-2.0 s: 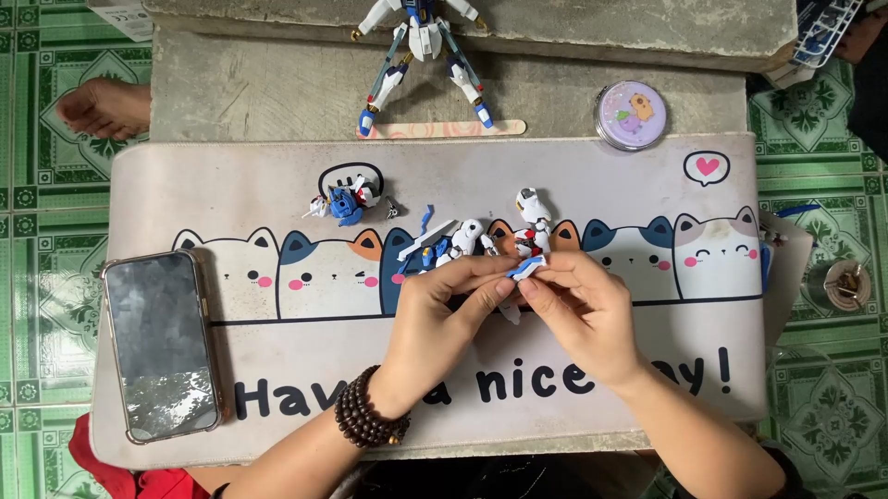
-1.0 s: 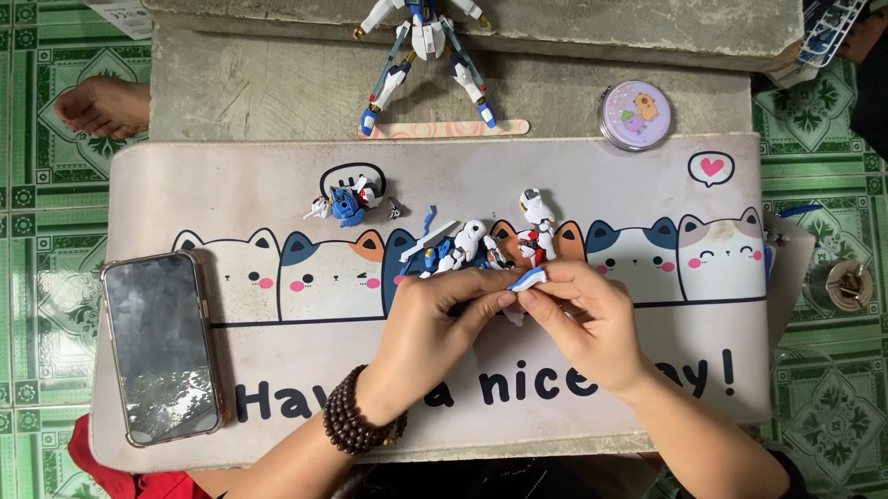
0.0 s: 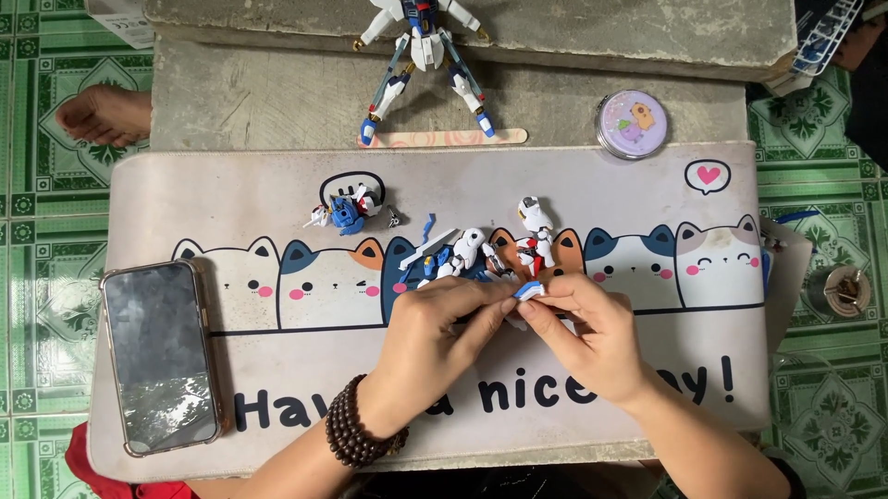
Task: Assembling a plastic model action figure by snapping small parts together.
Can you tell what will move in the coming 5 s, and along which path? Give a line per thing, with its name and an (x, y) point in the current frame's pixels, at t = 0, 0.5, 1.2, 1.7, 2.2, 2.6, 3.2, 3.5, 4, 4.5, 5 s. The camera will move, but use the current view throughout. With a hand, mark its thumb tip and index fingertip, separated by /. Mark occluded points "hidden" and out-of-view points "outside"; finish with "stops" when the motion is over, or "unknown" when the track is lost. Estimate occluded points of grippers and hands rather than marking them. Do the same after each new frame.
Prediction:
blue and white blade-shaped model part: (529, 290) (523, 294) (545, 288) (553, 306) (554, 319) (554, 317) (547, 335) (539, 327) (508, 314) stops
long white model piece: (429, 248) (429, 248) (429, 248) (429, 248) (429, 248) (429, 248) (429, 248) (429, 248) (426, 248) (501, 289) (565, 288)
left hand: (509, 310)/(518, 293) (496, 309)/(513, 294) (527, 324)/(542, 281) (536, 332)/(544, 283) (528, 325)/(541, 294) (518, 337)/(525, 303) (525, 342)/(534, 324) (521, 340)/(524, 320) (422, 271)/(400, 255) (494, 332)/(486, 326) (412, 250)/(416, 235)
right hand: (525, 313)/(537, 303) (520, 312)/(528, 301) (542, 314)/(557, 276) (565, 308)/(581, 305) (563, 320)/(562, 306) (573, 325)/(577, 303) (571, 332)/(563, 318) (566, 324)/(559, 309) (543, 289)/(523, 284) (529, 312)/(512, 311) (560, 304)/(558, 289)

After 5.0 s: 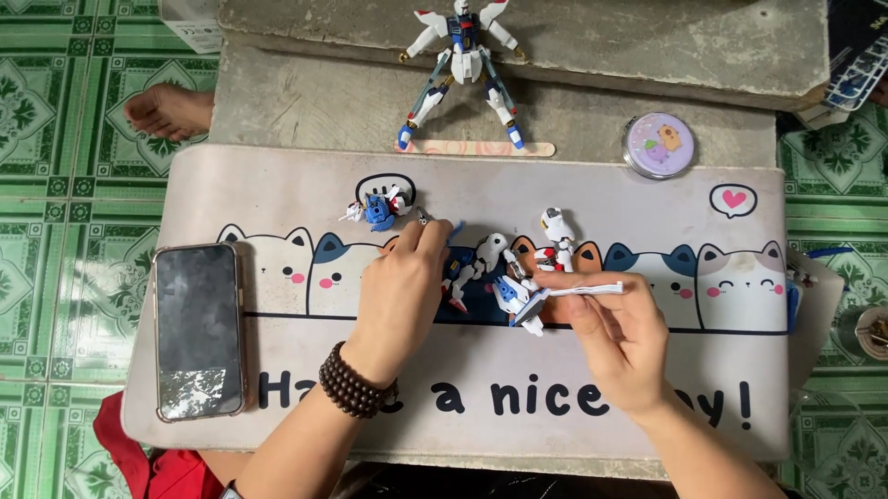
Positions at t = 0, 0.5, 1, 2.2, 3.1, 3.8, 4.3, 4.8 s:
long white model piece: (583, 290) (557, 305) (543, 305) (531, 304) (534, 296) (547, 302) (531, 299) (526, 302)
thin blue model piece: (457, 231) (522, 282) (539, 295) (529, 295) (524, 289) (524, 296) (517, 294) (513, 293)
left hand: (438, 248)/(443, 234) (508, 295)/(522, 290) (524, 308)/(550, 288) (523, 311)/(547, 287) (529, 302)/(541, 292) (528, 313)/(525, 309) (522, 311)/(513, 316) (524, 313)/(510, 321)
right hand: (577, 304)/(576, 290) (552, 321)/(538, 314) (540, 325)/(539, 317) (535, 327)/(532, 307) (545, 318)/(534, 304) (553, 322)/(549, 318) (541, 319)/(538, 297) (530, 337)/(537, 296)

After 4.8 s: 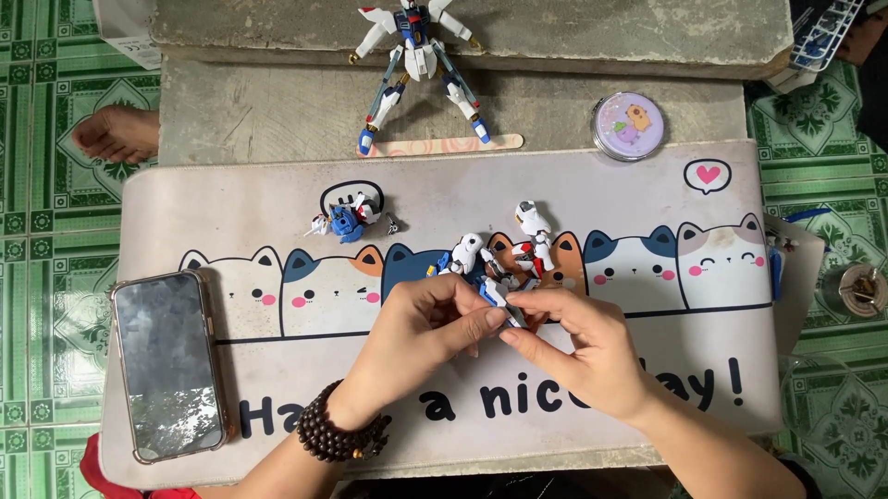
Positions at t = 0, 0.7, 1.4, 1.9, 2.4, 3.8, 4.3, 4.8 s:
blue and white blade-shaped model part: hidden (525, 291) (525, 291) (525, 291) (525, 291) hidden (505, 311) hidden
long white model piece: (502, 305) (503, 323) (505, 336) (506, 323) (507, 315) (515, 312) (419, 258) (429, 275)
thin blue model piece: (490, 295) (486, 316) (486, 333) (486, 320) (489, 314) (502, 315) (429, 267) (434, 294)
white, blue and grey model shield assembly: hidden (497, 288) (497, 288) (497, 288) (497, 288) (497, 288) (497, 288) (481, 303)
left hand: (500, 318)/(487, 327) (497, 333)/(503, 309) (503, 347)/(499, 333) (493, 325)/(494, 315) (494, 318)/(499, 311) (482, 304)/(492, 299) (394, 250)/(417, 248) (407, 244)/(412, 205)
right hand: (510, 340)/(513, 297) (523, 351)/(516, 321) (522, 356)/(514, 325) (523, 338)/(530, 308) (534, 326)/(539, 302) (529, 331)/(530, 286) (525, 307)/(518, 295) (489, 312)/(483, 291)

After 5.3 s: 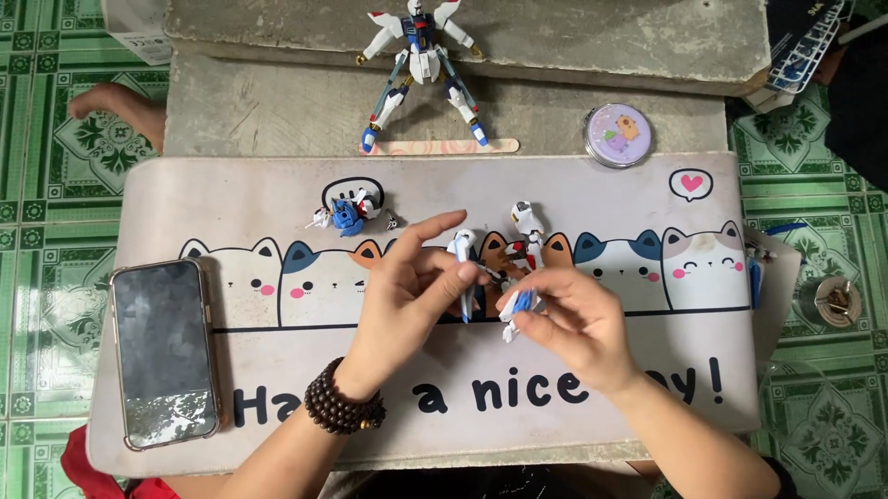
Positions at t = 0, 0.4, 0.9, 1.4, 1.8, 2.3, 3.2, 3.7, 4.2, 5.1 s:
long white model piece: (465, 270) (499, 287) (501, 272) (502, 294) (496, 283) (485, 261) (480, 258) (506, 277) (502, 283) (477, 264)
thin blue model piece: (466, 295) (490, 307) (497, 273) (500, 293) (489, 274) (480, 252) (479, 257) (506, 273) (497, 288) hidden
white, blue and grey model shield assembly: (519, 306) (523, 293) (529, 284) (529, 287) (533, 290) (539, 282) (534, 276) (530, 269) (524, 276) (532, 283)
left hand: (471, 268)/(461, 219) (494, 283)/(506, 266) (495, 291)/(506, 258) (495, 290)/(504, 291) (480, 291)/(503, 299) (489, 290)/(449, 207) (473, 281)/(473, 237) (499, 296)/(518, 281) (499, 302)/(508, 292) (472, 276)/(493, 276)
right hand: (514, 320)/(512, 294) (531, 294)/(535, 270) (539, 282)/(541, 252) (537, 289)/(537, 257) (543, 292)/(538, 260) (551, 289)/(552, 248) (549, 305)/(554, 301) (539, 312)/(547, 298) (517, 316)/(531, 270) (541, 291)/(521, 265)

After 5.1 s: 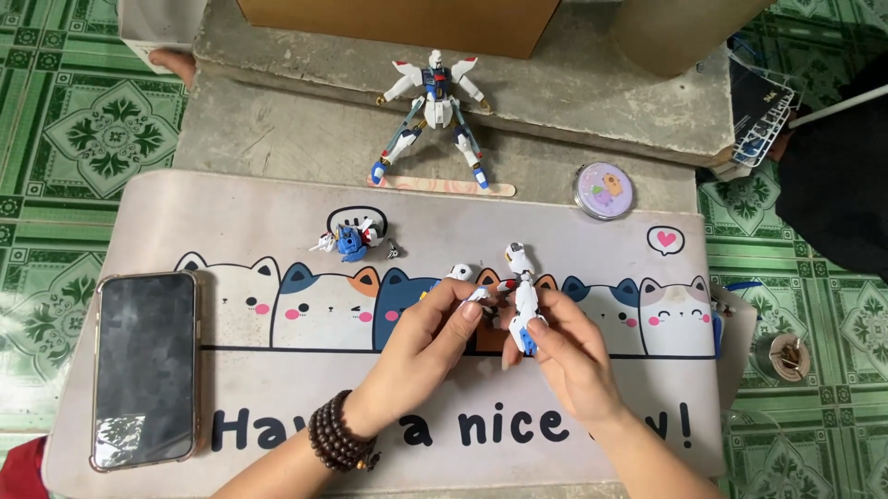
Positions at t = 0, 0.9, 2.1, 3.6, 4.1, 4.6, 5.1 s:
long white model piece: (477, 297) (502, 311) (509, 316) (498, 318) (487, 309) (496, 329) (506, 320)
thin blue model piece: hidden (498, 309) (502, 319) (484, 344) (476, 349) (491, 358) (498, 357)
left hand: (473, 308)/(491, 309) (489, 319)/(507, 307) (492, 328)/(510, 327) (490, 322)/(499, 294) (483, 319)/(487, 302) (491, 328)/(493, 303) (495, 333)/(497, 303)
right hand: (533, 326)/(515, 300) (525, 328)/(505, 310) (536, 327)/(501, 300) (525, 324)/(518, 294) (534, 336)/(542, 321) (533, 351)/(536, 346) (534, 341)/(549, 334)

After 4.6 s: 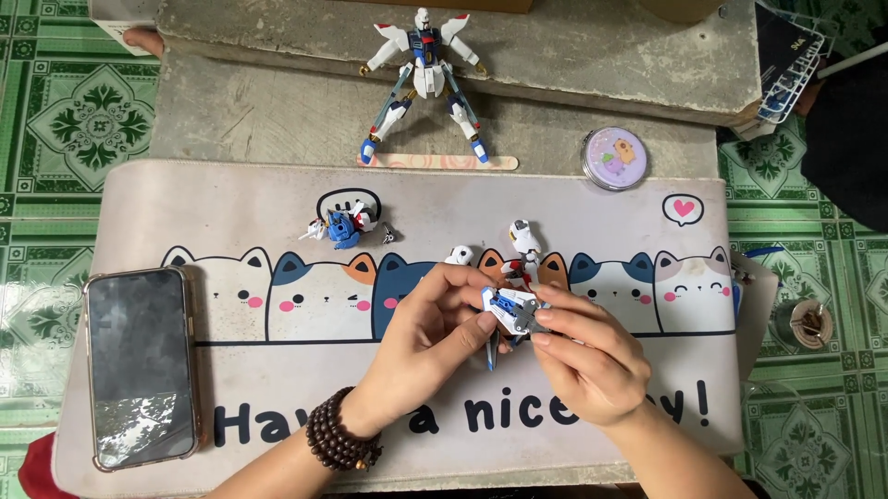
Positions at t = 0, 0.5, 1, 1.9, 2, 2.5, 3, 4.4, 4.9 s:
long white model piece: (491, 333) (501, 322) (443, 273) (442, 281) stops
thin blue model piece: (491, 355) (498, 354) hidden hidden hidden (436, 271) stops
white, blue and grey model shield assembly: (513, 309) (529, 307) (526, 285) (495, 299) (489, 306) (495, 331) (495, 355) (482, 310) (465, 285)
left hand: (492, 319)/(493, 292) (496, 325)/(498, 291) (461, 271)/(451, 252) (485, 304)/(475, 310) (482, 302)/(476, 299) (509, 343)/(493, 326) (493, 355)/(501, 349) (507, 325)/(509, 303) (468, 295)/(490, 278)
right hand: (538, 339)/(542, 335) (540, 329)/(555, 321) (530, 310)/(527, 282) (502, 341)/(509, 347) (500, 340)/(499, 344) (522, 336)/(538, 349) (529, 332)/(536, 343) (522, 324)/(526, 349) (502, 345)/(508, 353)

